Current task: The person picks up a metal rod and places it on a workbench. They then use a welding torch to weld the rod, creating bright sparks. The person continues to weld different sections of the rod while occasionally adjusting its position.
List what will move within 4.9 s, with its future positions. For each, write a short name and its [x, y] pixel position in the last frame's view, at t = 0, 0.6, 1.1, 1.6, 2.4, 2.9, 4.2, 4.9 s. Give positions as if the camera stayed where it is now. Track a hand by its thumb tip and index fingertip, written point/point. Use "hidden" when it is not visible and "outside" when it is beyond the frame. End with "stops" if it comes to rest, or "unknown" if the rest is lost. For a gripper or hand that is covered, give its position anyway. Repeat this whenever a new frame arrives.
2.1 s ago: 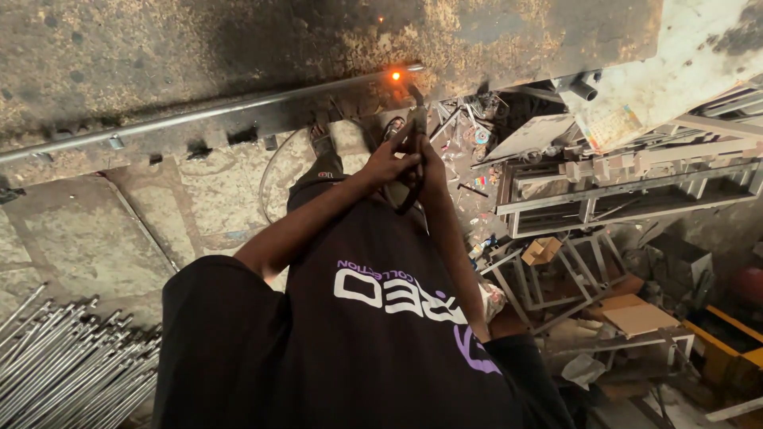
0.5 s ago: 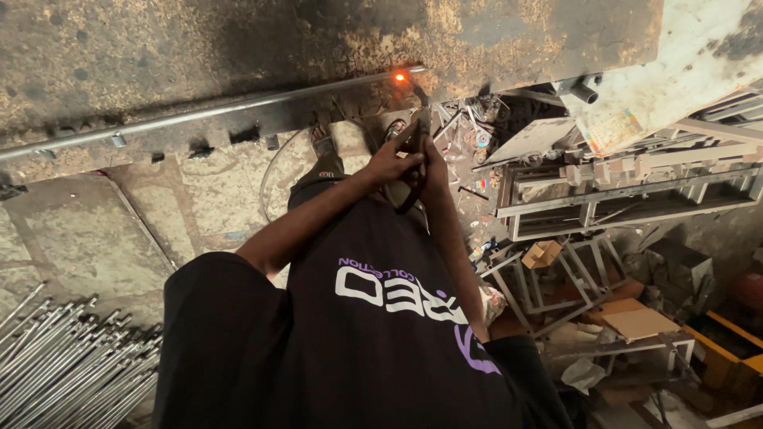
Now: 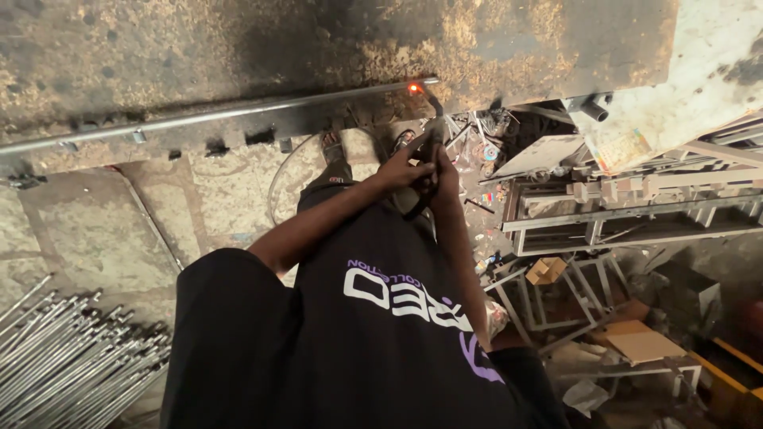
welding torch with black cable: [434, 136] [445, 145] [364, 171] [310, 173] [324, 180] [250, 132] [233, 116] [229, 117]
left hand: [434, 167]/[431, 131] [428, 181]/[427, 144] [358, 202]/[360, 189] [313, 195]/[333, 207] [192, 275]/[193, 262] [222, 259]/[215, 218] [196, 250]/[199, 214] [197, 255]/[198, 213]
right hand: [445, 147]/[428, 157] [457, 153]/[438, 159] [383, 197]/[383, 180] [322, 196]/[315, 177] [360, 168]/[346, 173] [276, 131]/[260, 142] [260, 125]/[241, 135] [258, 126]/[239, 135]

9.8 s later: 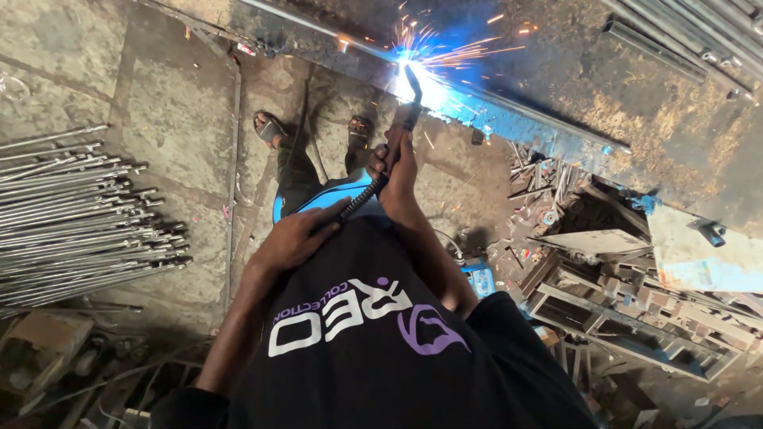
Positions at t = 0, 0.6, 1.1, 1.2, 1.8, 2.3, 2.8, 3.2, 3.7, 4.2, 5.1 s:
welding torch with black cable: [402, 125] [405, 125] [408, 129] [409, 130] [412, 135] [429, 160] [399, 167] [379, 149] [368, 141] [372, 131] [367, 130]
left hand: [335, 229]/[348, 197] [336, 228]/[348, 197] [337, 230]/[350, 196] [338, 230]/[351, 195] [341, 229]/[352, 196] [328, 219]/[348, 193] [299, 213]/[317, 192] [282, 192]/[302, 174] [278, 184]/[301, 160] [279, 179]/[301, 155] [277, 178]/[301, 154]
right hand: [409, 133]/[385, 134] [412, 135]/[387, 134] [417, 138]/[391, 134] [417, 139]/[393, 135] [422, 141]/[397, 137] [428, 173]/[412, 165] [403, 179]/[388, 161] [382, 160]/[365, 143] [376, 150]/[358, 135] [373, 144]/[355, 134] [370, 139]/[352, 132]

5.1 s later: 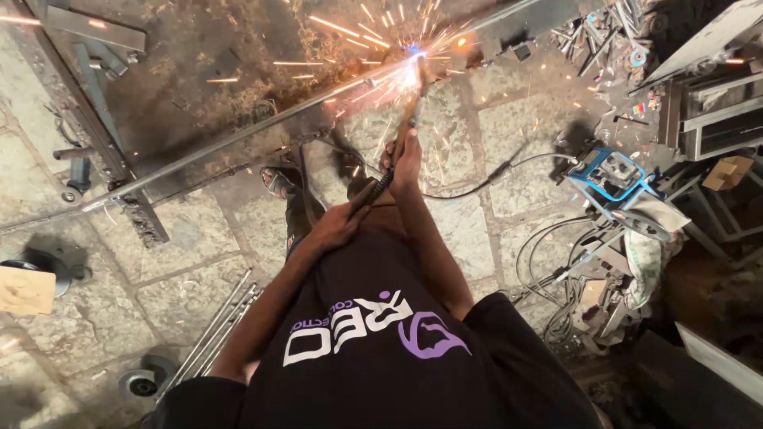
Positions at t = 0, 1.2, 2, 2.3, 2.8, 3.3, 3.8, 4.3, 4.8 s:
left hand: [368, 211]/[372, 182] [368, 211]/[372, 182] [365, 219]/[369, 189] [365, 226]/[368, 192] stops

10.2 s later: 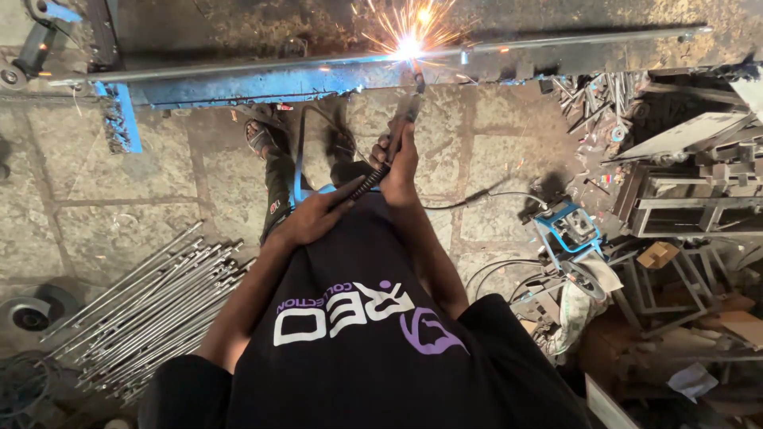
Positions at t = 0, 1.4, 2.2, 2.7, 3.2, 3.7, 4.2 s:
welding torch with black cable: [404, 117] [406, 118] [405, 113] [404, 113] [408, 116] [418, 121] [388, 110]
right hand: [413, 124]/[390, 124] [418, 125]/[392, 137] [416, 118]/[391, 117] [417, 119]/[393, 121] [423, 122]/[399, 122] [426, 124]/[408, 126] [401, 127]/[375, 135]

